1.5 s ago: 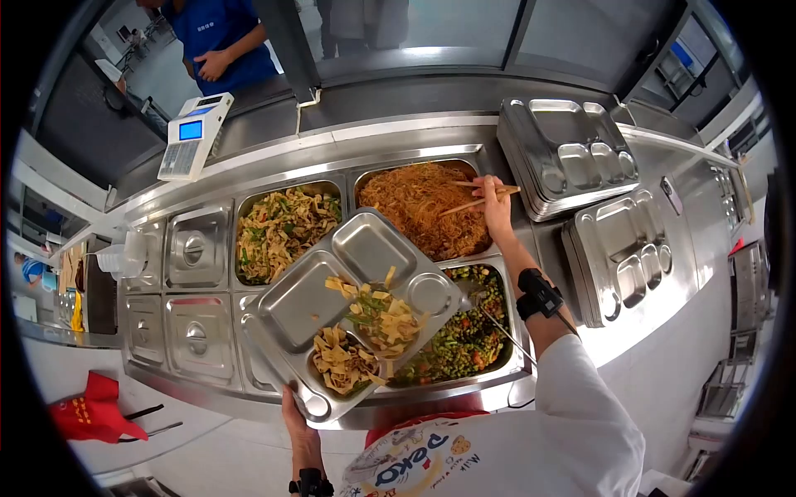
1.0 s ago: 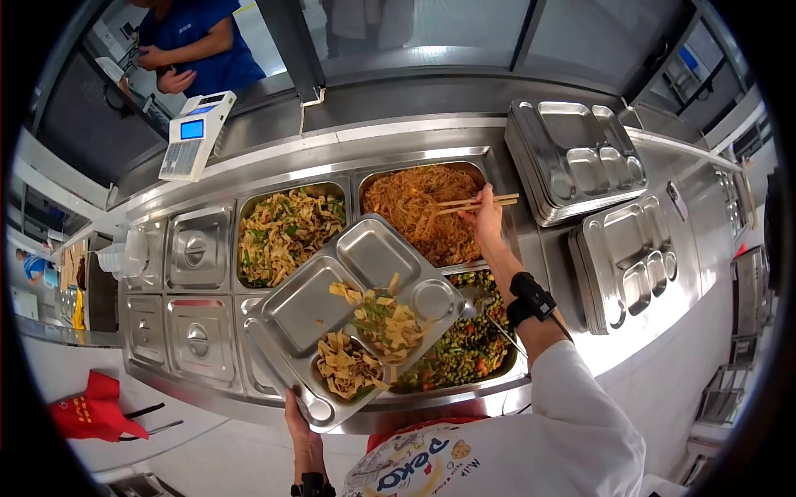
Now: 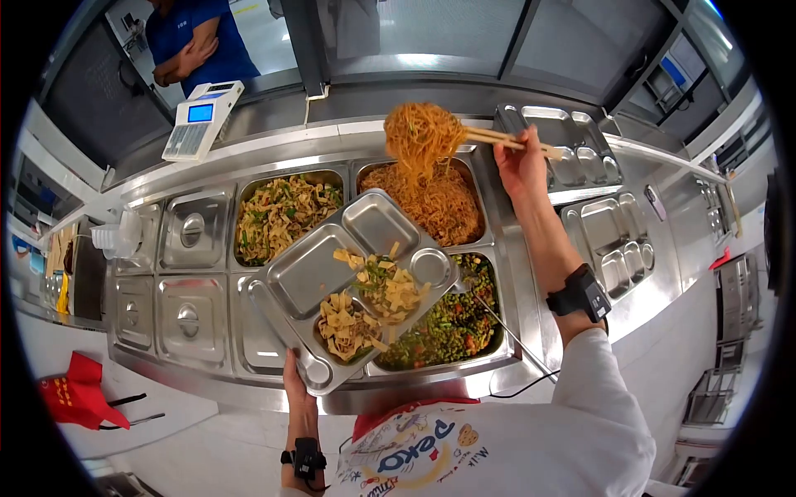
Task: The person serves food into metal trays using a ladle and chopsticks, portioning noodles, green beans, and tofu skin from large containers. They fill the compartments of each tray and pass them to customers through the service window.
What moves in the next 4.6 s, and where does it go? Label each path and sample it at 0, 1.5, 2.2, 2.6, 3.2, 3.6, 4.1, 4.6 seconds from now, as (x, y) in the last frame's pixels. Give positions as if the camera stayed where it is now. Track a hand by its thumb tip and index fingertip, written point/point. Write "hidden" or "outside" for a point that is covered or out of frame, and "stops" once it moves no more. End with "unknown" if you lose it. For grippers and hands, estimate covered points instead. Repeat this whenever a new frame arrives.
steel compartment tray: (353, 286) (361, 279) (359, 285) (356, 287) (361, 291) (340, 310) (307, 310) (293, 310)
pair of long wooden chopsticks: (498, 139) (480, 200) (469, 172) (501, 174) (455, 190) (471, 186) (417, 213) (430, 234)
left hand: (289, 350)/(301, 341) (293, 359)/(301, 353) (298, 350)/(308, 343) (293, 357)/(303, 349) (292, 362)/(302, 353) (279, 376)/(289, 366) (256, 373)/(266, 365) (250, 364)/(259, 358)
right hand: (535, 127)/(524, 140) (502, 189)/(493, 199) (483, 155)/(479, 167) (509, 149)/(500, 163) (500, 171)/(484, 182) (478, 185)/(478, 191) (455, 206)/(439, 209) (447, 221)/(428, 228)

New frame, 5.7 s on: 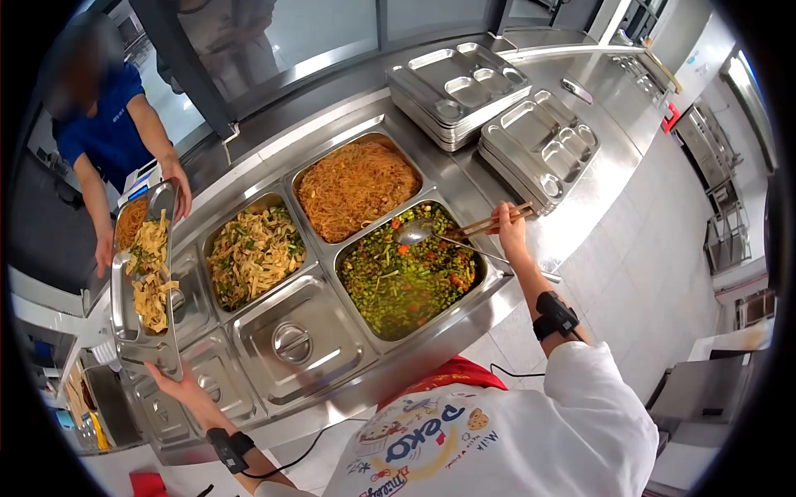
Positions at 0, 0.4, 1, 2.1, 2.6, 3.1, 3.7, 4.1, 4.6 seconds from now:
steel compartment tray: (146, 273) (131, 247) (100, 139) hidden hidden hidden hidden hidden hidden
steel compartment tray: (544, 143) (544, 143) (545, 141) (295, 342) (362, 416) (390, 418) (379, 408) (343, 345) (370, 333)
long steel ladle: (460, 245) (460, 245) (460, 245) (459, 250) (464, 263) (471, 259) (514, 294) (530, 285) (476, 305)
left hand: (165, 358)/(147, 355) (144, 327)/(131, 318) (309, 327)/(309, 316) (302, 436)/(304, 417) (349, 480)/(353, 471) (378, 481)/(380, 472) (377, 482)/(378, 469) (352, 417)/(356, 403) (371, 405)/(378, 393)
right hand: (503, 203)/(495, 214) (551, 216)/(551, 204) (575, 179)/(575, 182) (507, 274)/(504, 250) (530, 306)/(521, 287) (531, 308)/(519, 291) (556, 328)/(542, 315) (586, 327)/(570, 309) (562, 354)/(552, 341)

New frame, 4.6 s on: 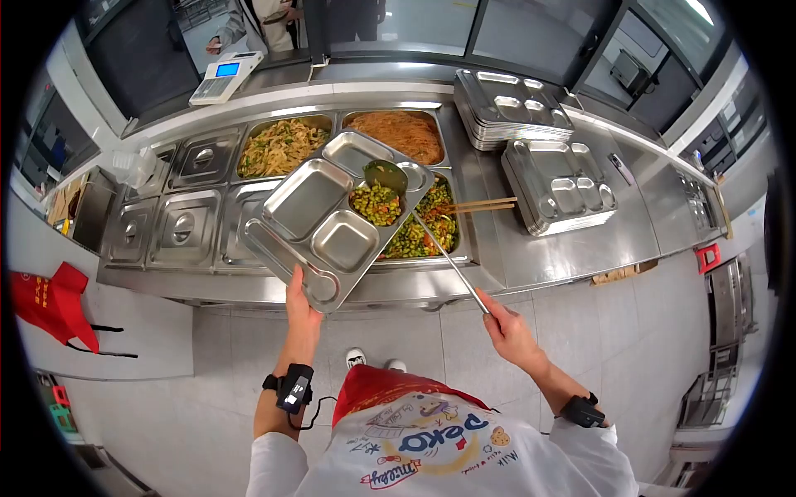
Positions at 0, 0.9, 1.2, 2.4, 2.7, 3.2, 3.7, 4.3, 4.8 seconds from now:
steel compartment tray: (336, 216) (235, 227) (231, 216) (225, 191) (228, 186) (228, 158) (231, 147) (231, 156) (239, 183)
long steel ladle: (433, 241) (329, 142) (313, 151) (328, 156) (319, 137) (303, 163) (301, 190) (308, 179) (401, 176)
left hand: (296, 266)/(309, 261) (190, 277)/(199, 277) (190, 262)/(199, 259) (188, 234)/(197, 233) (194, 228)/(201, 226) (197, 189)/(211, 185) (201, 180)/(215, 177) (197, 192)/(210, 188) (197, 226)/(207, 224)
right hand: (490, 318)/(483, 290) (332, 159)/(328, 142) (316, 163)/(309, 146) (316, 158)/(317, 150) (313, 148)/(311, 139) (294, 170)/(292, 161) (303, 221)/(300, 202) (294, 212)/(292, 194) (372, 223)/(378, 205)

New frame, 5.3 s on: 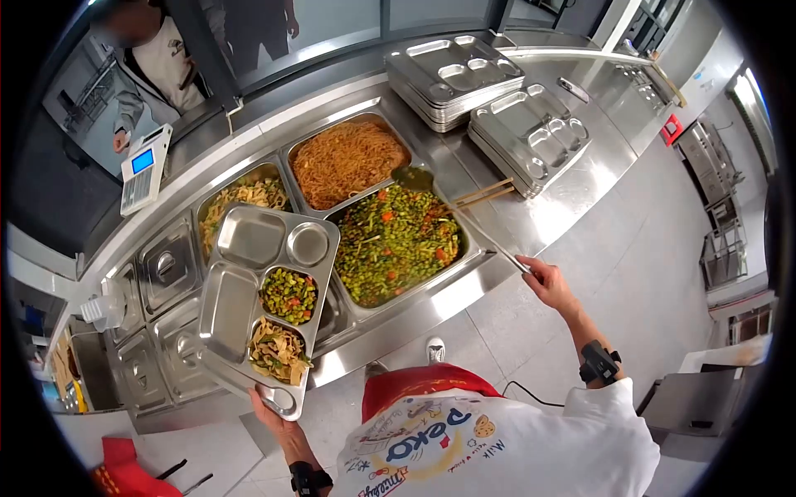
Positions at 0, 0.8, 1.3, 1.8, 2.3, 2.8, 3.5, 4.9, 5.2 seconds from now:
steel compartment tray: (265, 306) (316, 302) (295, 278) (300, 271) (297, 262) (298, 260) (294, 261) (293, 236) (294, 240)
pair of long wooden chopsticks: (480, 195) (471, 198) (449, 117) (362, 107) (344, 120) (375, 116) (359, 136) (367, 79) (348, 122)
long steel ladle: (466, 222) (441, 241) stops
left hand: (249, 389)/(259, 370) (296, 393)/(306, 378) (265, 366)/(275, 356) (275, 358)/(287, 351) (263, 345)/(275, 337) (264, 342)/(274, 336) (260, 340)/(272, 335) (255, 308)/(264, 303) (256, 311)/(264, 305)
right hand: (529, 277)/(521, 262) (478, 193)/(475, 186) (434, 100)/(433, 115) (342, 97)/(343, 104) (321, 108)/(321, 113) (356, 95)/(355, 103) (348, 117)/(346, 129) (359, 49)/(352, 58) (316, 106)/(316, 112)

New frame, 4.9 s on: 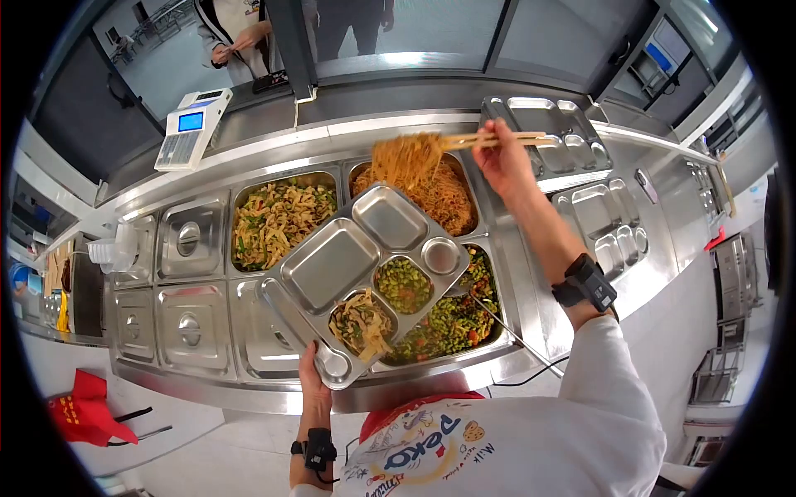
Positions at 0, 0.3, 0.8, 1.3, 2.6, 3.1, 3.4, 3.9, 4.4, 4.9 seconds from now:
steel compartment tray: (364, 281) (363, 284) (361, 286) (358, 291) (353, 285) (352, 290) (351, 291) (354, 298) (347, 306) (344, 301)
pair of long wooden chopsticks: (485, 140) (455, 185) (486, 194) (475, 194) (493, 123) (446, 158) (493, 155) (479, 186) (478, 201) (492, 159)
left hand: (310, 344)/(319, 339) (309, 346)/(317, 339) (304, 354)/(313, 348) (304, 358)/(313, 352) (299, 348)/(306, 341) (294, 358)/(301, 351) (294, 364)/(301, 358) (297, 376)/(305, 370) (292, 381)/(300, 372) (292, 373)/(299, 364)
right hand: (499, 119)/(489, 129) (440, 178)/(437, 182) (486, 180)/(480, 188) (481, 178)/(472, 190) (523, 103)/(510, 117) (437, 140)/(436, 156) (495, 138)/(485, 147) (483, 173)/(474, 185) (490, 188)/(479, 197) (516, 146)/(504, 154)

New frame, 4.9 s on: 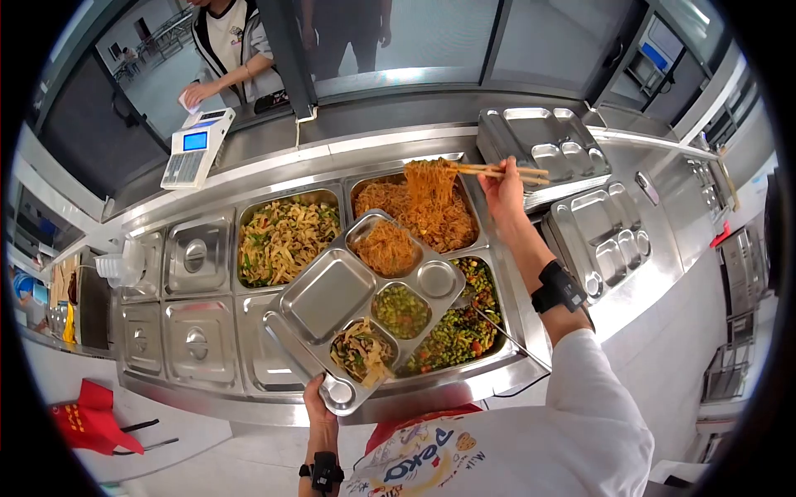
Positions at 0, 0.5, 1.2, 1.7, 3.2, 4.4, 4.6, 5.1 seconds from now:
steel compartment tray: (363, 307) (368, 302) (369, 304) (370, 307) (268, 310) (165, 225) (162, 224) (163, 208)
pair of long wooden chopsticks: (491, 171) (474, 165) (510, 164) (471, 192) (304, 230) (544, 327) (556, 335) (556, 339)
left hand: (320, 376)/(325, 368) (322, 369)/(327, 361) (321, 383)/(323, 380) (328, 387)/(329, 383) (224, 378)/(231, 370) (146, 278)/(153, 276) (143, 275)/(151, 273) (144, 263)/(151, 256)
right hand: (513, 159)/(502, 167) (480, 146)/(470, 161) (505, 147)/(495, 160) (480, 175)/(469, 184) (307, 216)/(305, 224) (589, 348)/(576, 338) (596, 358)/(583, 349) (599, 359)/(585, 351)

